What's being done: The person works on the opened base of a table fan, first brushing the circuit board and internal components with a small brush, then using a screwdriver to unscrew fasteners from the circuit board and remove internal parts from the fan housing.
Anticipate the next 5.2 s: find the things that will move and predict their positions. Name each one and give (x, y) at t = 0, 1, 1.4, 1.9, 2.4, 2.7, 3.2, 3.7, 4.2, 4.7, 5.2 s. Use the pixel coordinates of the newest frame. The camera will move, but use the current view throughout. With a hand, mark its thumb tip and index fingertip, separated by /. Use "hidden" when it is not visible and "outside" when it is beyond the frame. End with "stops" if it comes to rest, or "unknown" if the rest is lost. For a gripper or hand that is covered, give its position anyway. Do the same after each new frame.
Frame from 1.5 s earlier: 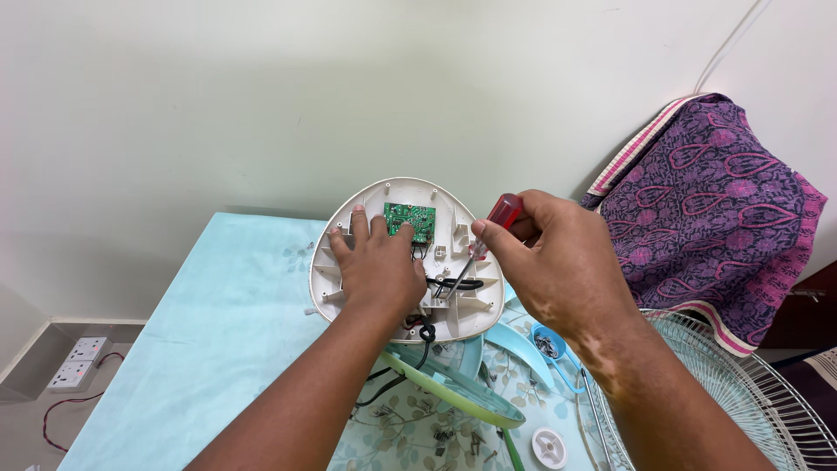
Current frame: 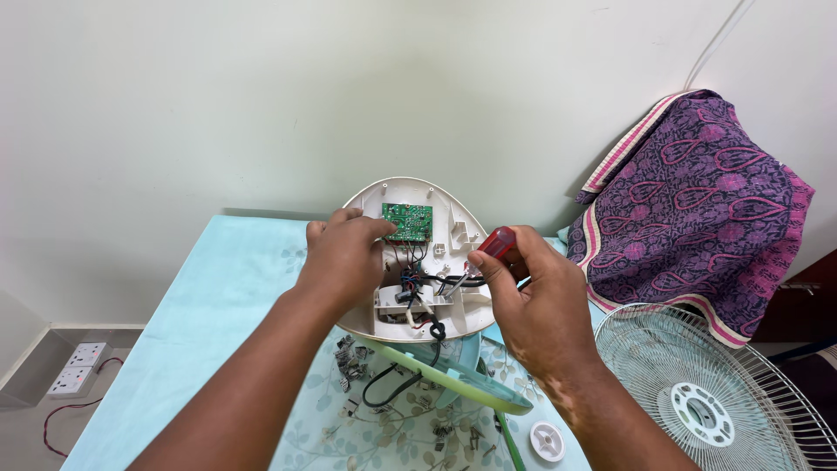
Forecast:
red-handled screwdriver: (477, 264) (429, 261) (420, 263) (413, 261) (415, 259) (418, 259) (413, 261) (408, 264) (411, 256) (418, 251) (419, 247)
left hand: (376, 244)/(392, 231) (366, 240)/(381, 238) (359, 238)/(372, 240) (381, 252)/(379, 243) (366, 247)/(374, 251) stops
right hand: (474, 256)/(488, 254) (436, 258)/(441, 248) (421, 266)/(429, 263) (411, 266)/(419, 256) (415, 260)/(425, 230) (418, 262)/(427, 235) (412, 263)/(419, 249) (414, 274)/(393, 239) (401, 258)/(427, 249) (415, 248)/(430, 227) (418, 246)/(428, 221)

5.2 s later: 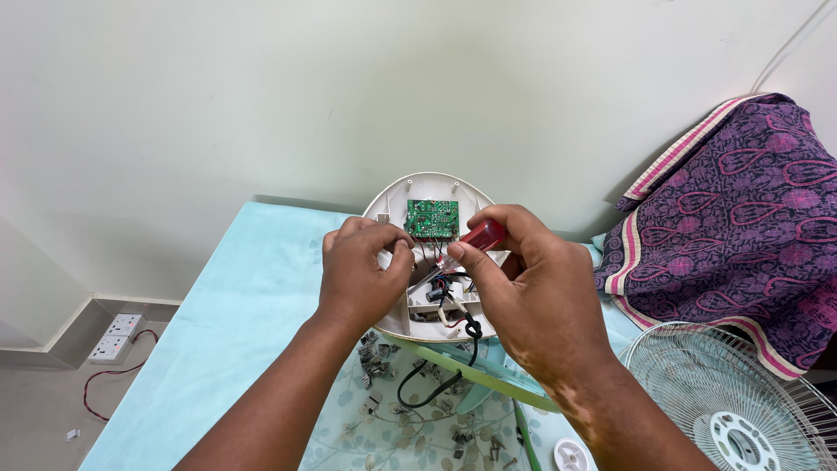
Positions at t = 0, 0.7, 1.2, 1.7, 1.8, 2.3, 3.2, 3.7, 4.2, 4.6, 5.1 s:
red-handled screwdriver: (456, 255) (450, 259) (441, 263) (443, 255) (448, 253) (461, 255) (465, 256) (454, 254) (452, 254) (456, 242) (454, 246)
left hand: (403, 247)/(409, 249) (401, 248)/(407, 251) (404, 252)/(409, 250) (410, 277)/(424, 262) (416, 286)/(425, 270) (445, 304)/(431, 287) (421, 274)/(426, 274) (392, 271)/(416, 269) (408, 282)/(420, 277) (426, 292)/(430, 281) (417, 272)/(431, 271)
right hand: (456, 254)/(468, 228) (445, 256)/(458, 231) (428, 267)/(432, 230) (446, 256)/(444, 224) (453, 254)/(449, 223) (462, 232)/(479, 208) (464, 239)/(484, 205) (467, 248)/(449, 202) (479, 249)/(450, 204) (450, 217)/(477, 192) (457, 218)/(471, 208)

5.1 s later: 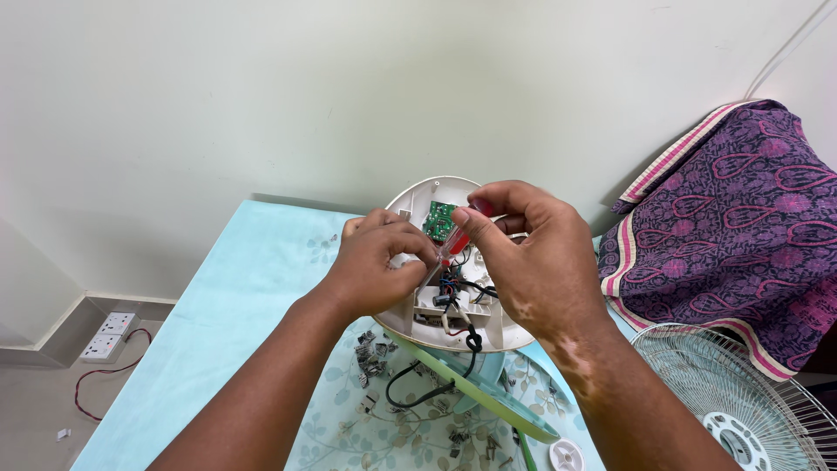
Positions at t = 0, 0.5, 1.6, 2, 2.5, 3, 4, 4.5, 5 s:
red-handled screwdriver: (454, 245) (438, 248) (433, 255) (432, 255) (441, 255) (435, 252) (448, 256) (451, 256) (457, 271)
left hand: (416, 271)/(430, 271) (380, 268)/(417, 268) (394, 266)/(414, 266) (377, 260)/(407, 265) (383, 262)/(411, 267) (383, 262)/(411, 265) (376, 239)/(404, 241) (379, 240)/(405, 245) (379, 242)/(403, 249)
right hand: (457, 217)/(471, 207) (455, 237)/(436, 206) (438, 242)/(444, 220) (455, 250)/(433, 226) (446, 239)/(457, 211) (455, 242)/(439, 216) (452, 235)/(473, 238) (454, 229)/(492, 236) (446, 222)/(502, 284)

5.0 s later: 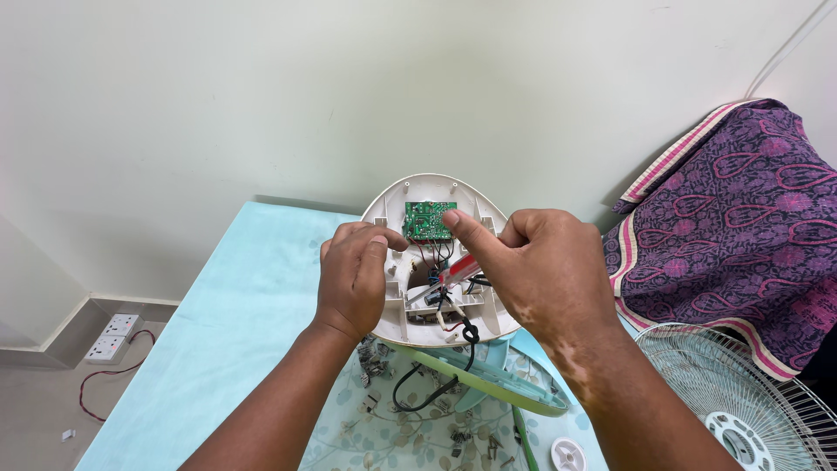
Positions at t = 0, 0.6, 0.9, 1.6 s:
red-handled screwdriver: (458, 271) (460, 233) (445, 246) (451, 236)
right hand: (446, 222)/(502, 283) (483, 224)/(485, 196) (463, 240)/(466, 207) (467, 221)/(479, 212)

